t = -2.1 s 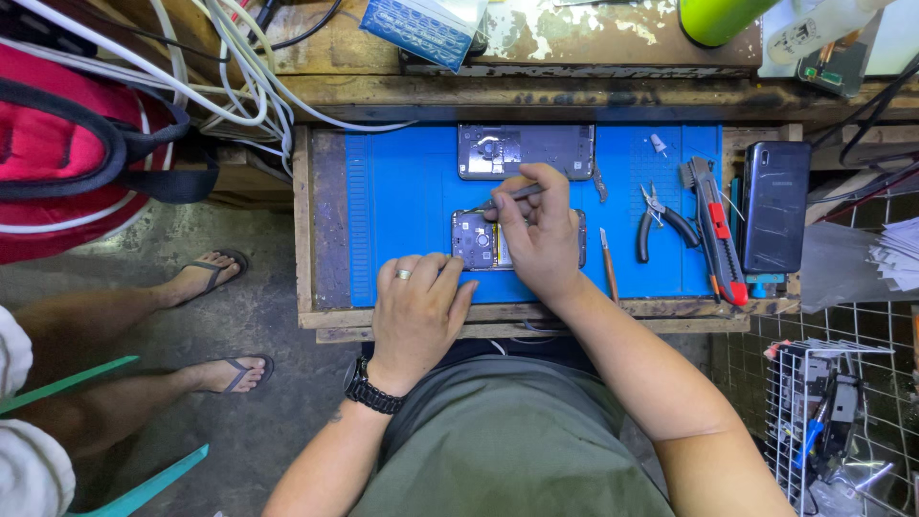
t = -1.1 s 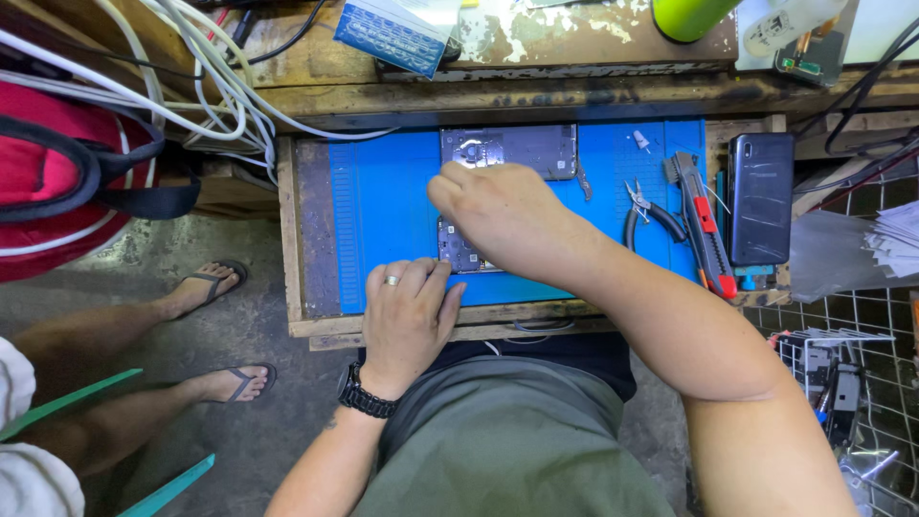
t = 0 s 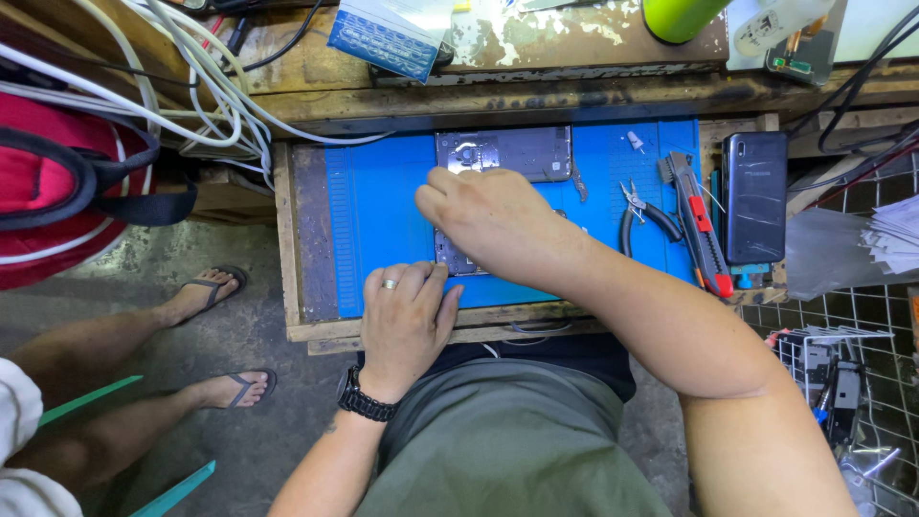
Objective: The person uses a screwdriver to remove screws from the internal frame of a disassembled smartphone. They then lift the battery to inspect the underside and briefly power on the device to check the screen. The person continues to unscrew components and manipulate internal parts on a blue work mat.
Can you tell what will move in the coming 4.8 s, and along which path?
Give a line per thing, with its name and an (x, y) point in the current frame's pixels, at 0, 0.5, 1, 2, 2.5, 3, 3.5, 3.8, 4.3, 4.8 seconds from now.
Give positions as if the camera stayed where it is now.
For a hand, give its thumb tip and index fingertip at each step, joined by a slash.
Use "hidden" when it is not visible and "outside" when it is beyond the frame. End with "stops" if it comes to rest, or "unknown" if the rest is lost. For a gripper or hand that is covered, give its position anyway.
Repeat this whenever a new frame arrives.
gray precision screwdriver: hidden (533, 150) (560, 155) (521, 183) (520, 183) (515, 186) (521, 184) (519, 189) (515, 190) hidden
left hand: (459, 291)/(445, 266) (458, 290)/(444, 265) (460, 288)/(446, 264) (460, 289)/(446, 267) (459, 290)/(445, 266) (466, 280)/(455, 246) (485, 274)/(469, 223) (482, 272)/(467, 226) (482, 273)/(467, 227) (463, 288)/(449, 248)
right hand: (449, 225)/(444, 213) (525, 157)/(540, 126) (550, 168)/(580, 126) (513, 189)/(540, 146) (513, 191)/(541, 148) (508, 194)/(535, 152) (515, 190)/(547, 146) (509, 199)/(537, 152) (507, 200)/(534, 154) (474, 226)/(490, 207)

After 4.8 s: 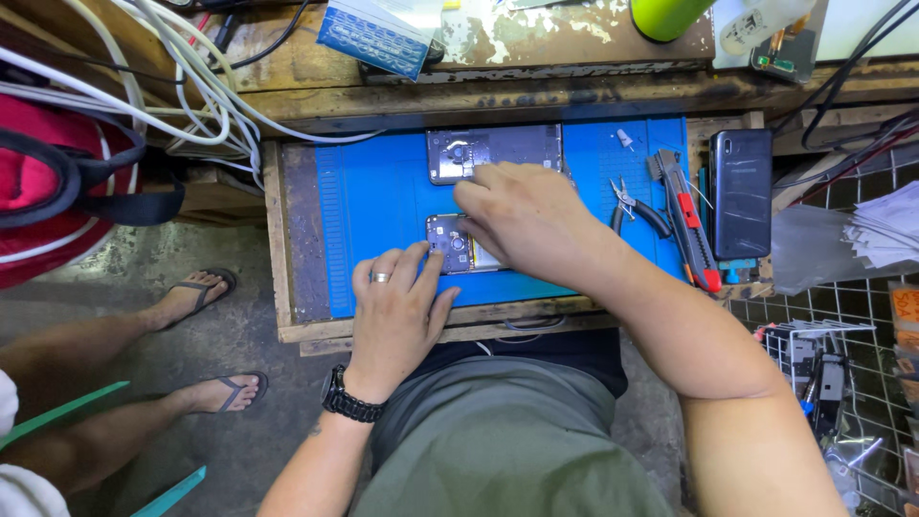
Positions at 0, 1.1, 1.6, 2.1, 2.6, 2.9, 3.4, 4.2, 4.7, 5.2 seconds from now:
gray precision screwdriver: hidden hidden (575, 145) (570, 149) (540, 191) (494, 223) (473, 230) (450, 240) hidden hidden
right hand: (464, 229)/(479, 210) (478, 214)/(475, 204) (567, 155)/(608, 108) (561, 156)/(593, 114) (535, 204)/(569, 155) (492, 233)/(516, 190) (463, 241)/(477, 209) (456, 252)/(457, 238) (457, 258)/(445, 239) (440, 243)/(455, 237)

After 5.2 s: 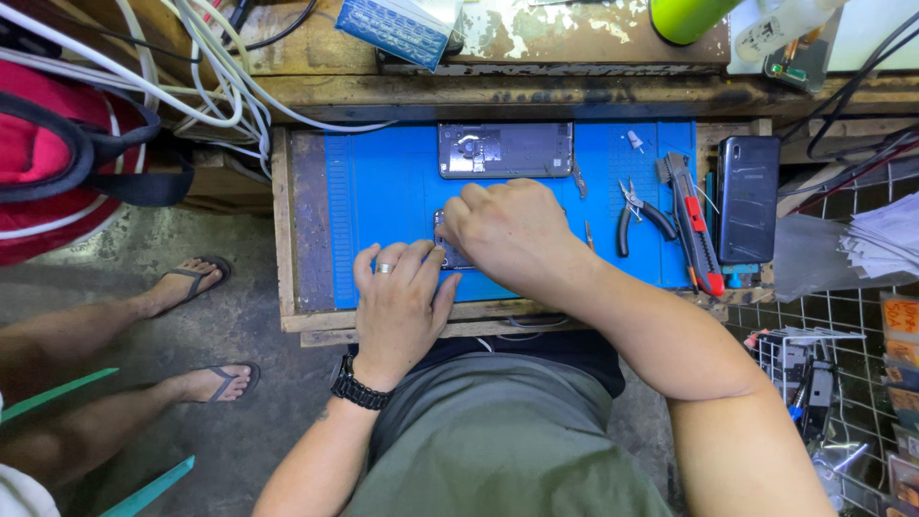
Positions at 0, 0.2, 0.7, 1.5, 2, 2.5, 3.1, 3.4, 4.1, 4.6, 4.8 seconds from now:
gray precision screwdriver: hidden hidden hidden (476, 200) (469, 211) (476, 210) (472, 213) (470, 214) (514, 215) stops
right hand: (449, 234)/(465, 228) (447, 235)/(462, 228) (447, 234)/(459, 224) (464, 217)/(474, 174) (461, 227)/(474, 178) (469, 225)/(488, 179) (465, 228)/(481, 184) (463, 229)/(479, 184) (508, 226)/(533, 200) stops

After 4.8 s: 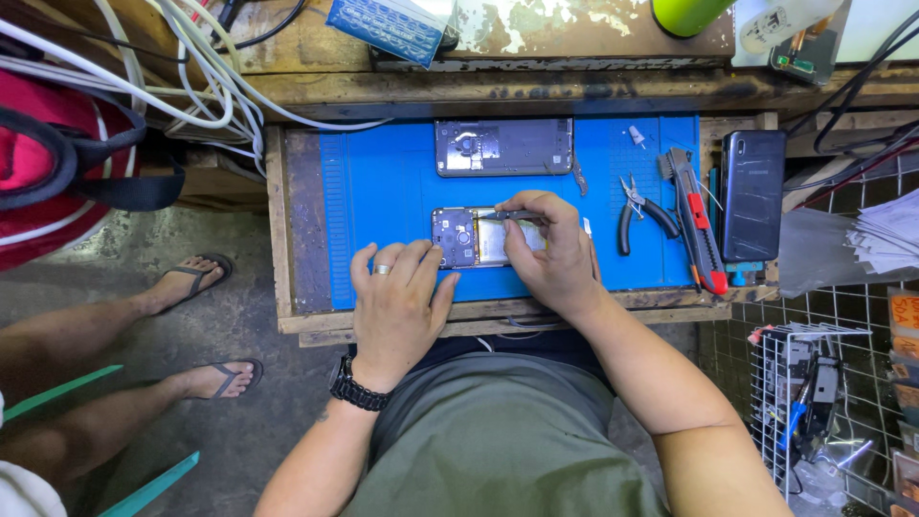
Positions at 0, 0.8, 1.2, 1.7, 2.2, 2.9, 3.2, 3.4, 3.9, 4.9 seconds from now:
gray precision screwdriver: (511, 214) hidden hidden hidden (609, 126) (573, 145) (580, 143) (584, 143) (585, 144) (592, 146)
left hand: (456, 278)/(438, 249) (456, 277)/(440, 248) (455, 277)/(439, 248) (455, 276)/(438, 246) (457, 275)/(439, 247) (457, 277)/(440, 250) (465, 281)/(447, 238) (480, 285)/(462, 231) (489, 279)/(470, 226) (481, 273)/(463, 228)
right hand: (506, 225)/(528, 199) (475, 217)/(497, 210) (487, 219)/(487, 209) (492, 213)/(489, 203) (593, 136)/(634, 94) (567, 154)/(594, 113) (576, 148)/(607, 112) (578, 150)/(611, 114) (579, 151)/(614, 114) (583, 157)/(627, 119)

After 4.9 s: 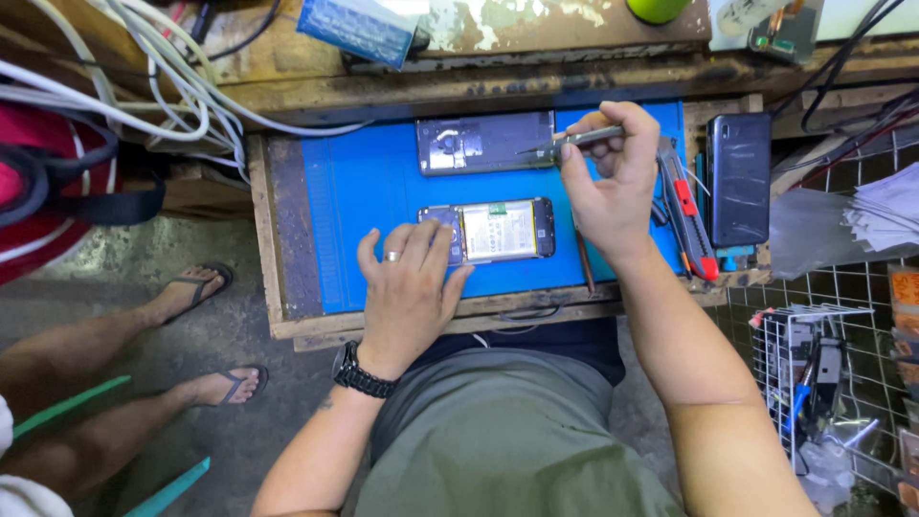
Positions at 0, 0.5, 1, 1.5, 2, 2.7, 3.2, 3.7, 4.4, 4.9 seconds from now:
gray precision screwdriver: (573, 141) (492, 223) (486, 226) (488, 223) (470, 230) hidden hidden hidden (592, 219) (598, 214)
left hand: (470, 272)/(449, 229) (449, 286)/(435, 251) (450, 285)/(434, 252) (450, 284)/(435, 251) (449, 284)/(434, 251) (447, 284)/(432, 251) (447, 284)/(432, 251) (448, 284)/(433, 252) (441, 276)/(443, 198) (437, 276)/(437, 207)
right hand: (566, 152)/(605, 113) (506, 235)/(533, 193) (501, 232)/(527, 190) (502, 230)/(526, 189) (494, 234)/(508, 201) (451, 238)/(477, 233) (457, 246)/(473, 233) (478, 245)/(472, 233) (591, 237)/(596, 225) (515, 251)/(509, 195)

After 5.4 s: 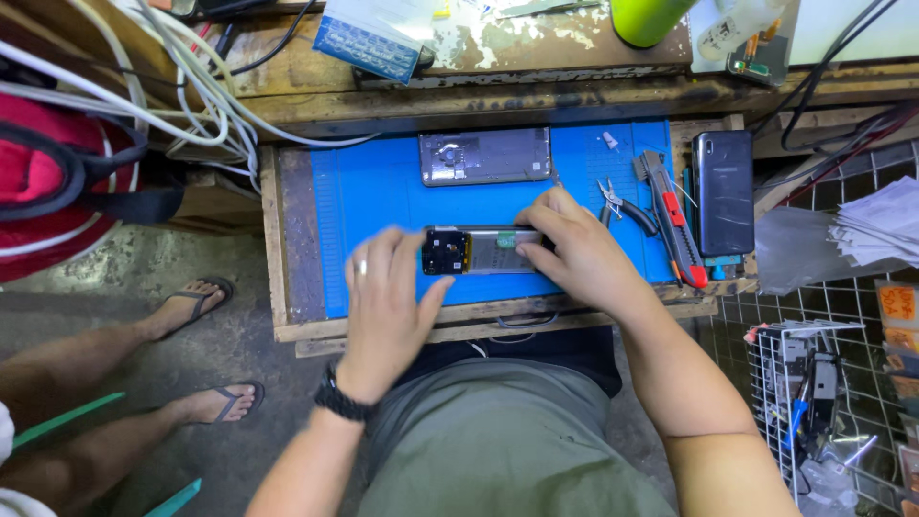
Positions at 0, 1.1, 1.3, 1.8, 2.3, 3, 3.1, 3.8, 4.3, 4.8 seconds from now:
left hand: (447, 284)/(424, 242) (459, 266)/(465, 236) (463, 268)/(468, 230) (462, 255)/(458, 223) (456, 258)/(448, 221) (503, 289)/(479, 236) (503, 288)/(480, 241) (507, 285)/(482, 230) (516, 288)/(473, 219) (518, 288)/(473, 219)
right hand: (520, 251)/(520, 223) (526, 287)/(539, 244) (522, 267)/(511, 247) (513, 255)/(508, 238) (514, 207)/(507, 209) (504, 250)/(500, 248) (502, 254)/(500, 254) (504, 257)/(506, 256) (511, 260)/(515, 259) (515, 259)/(517, 258)

